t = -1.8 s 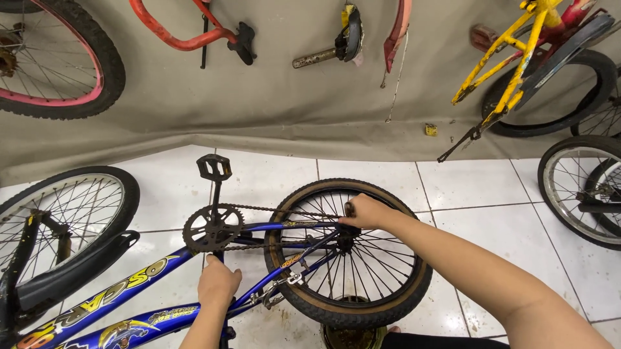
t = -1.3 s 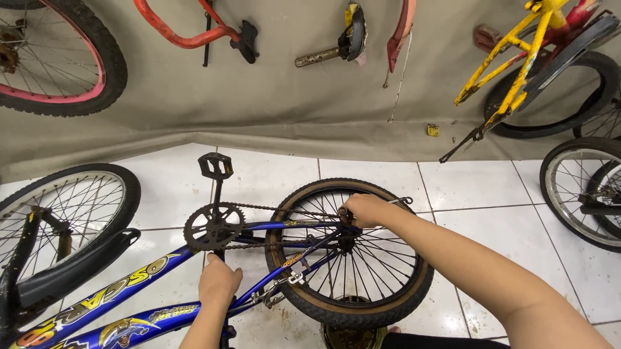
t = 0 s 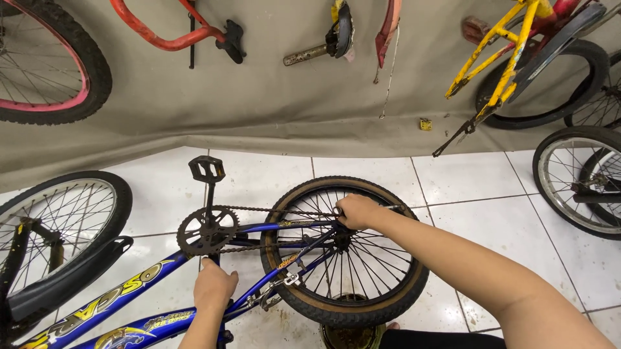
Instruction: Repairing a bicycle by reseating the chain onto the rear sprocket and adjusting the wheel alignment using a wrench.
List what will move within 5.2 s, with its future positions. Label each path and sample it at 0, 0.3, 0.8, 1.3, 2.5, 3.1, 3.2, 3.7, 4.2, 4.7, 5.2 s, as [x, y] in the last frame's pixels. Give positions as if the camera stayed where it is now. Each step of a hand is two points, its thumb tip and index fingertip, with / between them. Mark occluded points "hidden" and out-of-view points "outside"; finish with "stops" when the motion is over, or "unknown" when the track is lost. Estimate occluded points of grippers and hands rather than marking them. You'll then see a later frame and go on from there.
blue BMX bicycle: [194, 273] [193, 274] [195, 273] [194, 274] [195, 268] [192, 269] [191, 269] [191, 269] [186, 290] stops
offset ring wrench: [380, 208] [380, 209] [379, 210] [382, 202] hidden [418, 335] [412, 331] [416, 337] [408, 270] hidden hidden
left hand: [232, 274]/[210, 270] [231, 275]/[209, 269] [232, 276]/[209, 270] [232, 275]/[209, 271] [235, 264]/[212, 257] [242, 258]/[219, 256] [245, 257]/[217, 254] [253, 262]/[233, 253] [193, 289]/[179, 290] [105, 317]/[120, 338] [89, 335]/[116, 321]
right hand: [345, 219]/[346, 217] [348, 220]/[343, 222] [342, 220]/[341, 218] [331, 214]/[346, 208] [347, 256]/[341, 249] [352, 344]/[370, 340] [354, 334]/[366, 335] outside/[369, 342] [361, 321]/[361, 302] [357, 326]/[341, 283] [362, 323]/[338, 283]

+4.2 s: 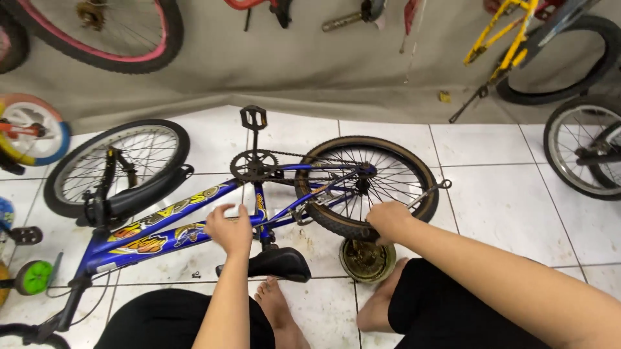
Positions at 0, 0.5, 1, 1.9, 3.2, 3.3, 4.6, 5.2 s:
blue BMX bicycle: [238, 208] [235, 210] [235, 211] [247, 207] [265, 195] [267, 199] [254, 180] [246, 132]
offset ring wrench: [422, 198] hidden hidden [466, 177] [452, 116] [452, 115] [447, 103] [448, 89]
left hand: [243, 208]/[233, 208] [178, 221]/[186, 242] [164, 237]/[182, 231] [122, 214]/[135, 212] [264, 184]/[212, 150] [270, 142]/[237, 108] [143, 156]/[147, 167] [148, 89]/[141, 105]
right hand: [380, 238]/[380, 224] [374, 251]/[363, 215] [379, 249]/[360, 218] [427, 217]/[410, 199] [407, 168]/[405, 152] [400, 171]/[403, 150] [397, 162]/[397, 133] [389, 137]/[392, 108]

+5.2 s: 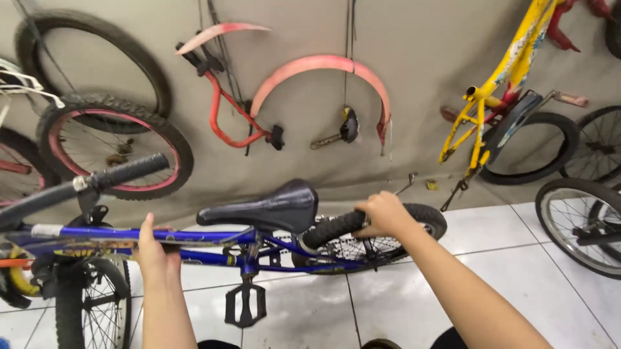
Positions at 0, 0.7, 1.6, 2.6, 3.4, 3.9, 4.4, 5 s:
blue BMX bicycle: [231, 242] [240, 242] [253, 233] [262, 220] [260, 227] [255, 233] [254, 232] [267, 227]
offset ring wrench: [400, 191] [389, 188] [396, 243] [376, 276] [397, 273] [390, 279] [389, 276] [395, 271]
left hand: [148, 216]/[141, 229] [284, 197]/[259, 169] [304, 180]/[276, 170] [296, 176]/[275, 167] [309, 194]/[277, 174] [307, 193]/[278, 176] [307, 196]/[275, 177] [306, 201]/[278, 177]
right hand: [358, 236]/[358, 209] [347, 229]/[353, 210] [383, 259]/[380, 255] [368, 276]/[367, 271] [373, 273]/[376, 272] [374, 278]/[379, 276] [373, 275]/[377, 275] [379, 274]/[393, 278]

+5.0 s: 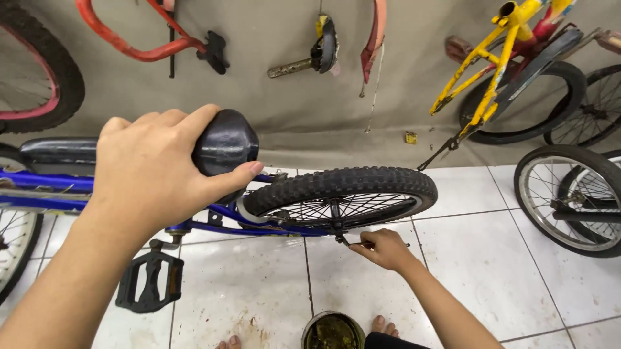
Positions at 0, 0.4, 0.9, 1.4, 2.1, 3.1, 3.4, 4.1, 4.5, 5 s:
blue BMX bicycle: [184, 208] [158, 201] [149, 208] [160, 211] [146, 219] [149, 248] [164, 245] [204, 220] [210, 211] [201, 224]
offset ring wrench: [371, 243] [369, 243] [361, 249] [372, 250] [372, 257] [370, 262] [385, 266] [311, 263] [350, 258] [386, 269]
small axle nut: [340, 238] [340, 236] [342, 240] [344, 245] [348, 248] [350, 256] [357, 258] [351, 245] [344, 244] [351, 250]
left hand: [257, 166]/[210, 118] [255, 185]/[207, 116] [253, 189]/[205, 117] [249, 225]/[213, 121] [253, 220]/[212, 125] [267, 250]/[216, 157] [274, 236]/[229, 148] [263, 222]/[225, 127] stops
right hand: [352, 247]/[367, 250] [350, 246]/[368, 252] [351, 253]/[370, 261] [365, 253]/[373, 260] [369, 260]/[392, 272] [394, 261]/[395, 271] [387, 250]/[363, 262] [275, 275]/[279, 273] [338, 268]/[341, 255] [407, 278]/[397, 275]

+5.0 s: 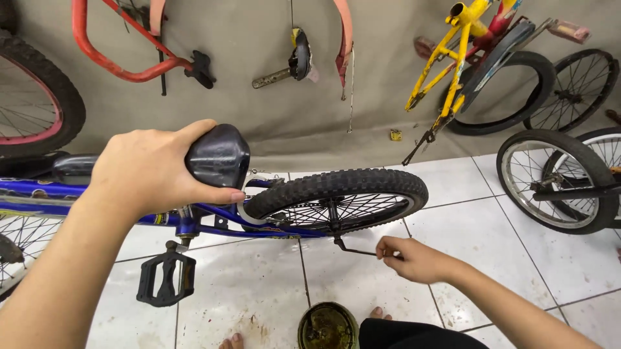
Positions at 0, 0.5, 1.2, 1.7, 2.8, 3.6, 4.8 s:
offset ring wrench: [369, 253] [370, 274] [348, 291] stops
right hand: [389, 260]/[380, 259] [391, 276]/[380, 273] [346, 249]/[331, 251] [344, 239]/[335, 242] [344, 236]/[332, 242] [343, 237]/[327, 240] [339, 239]/[333, 244]

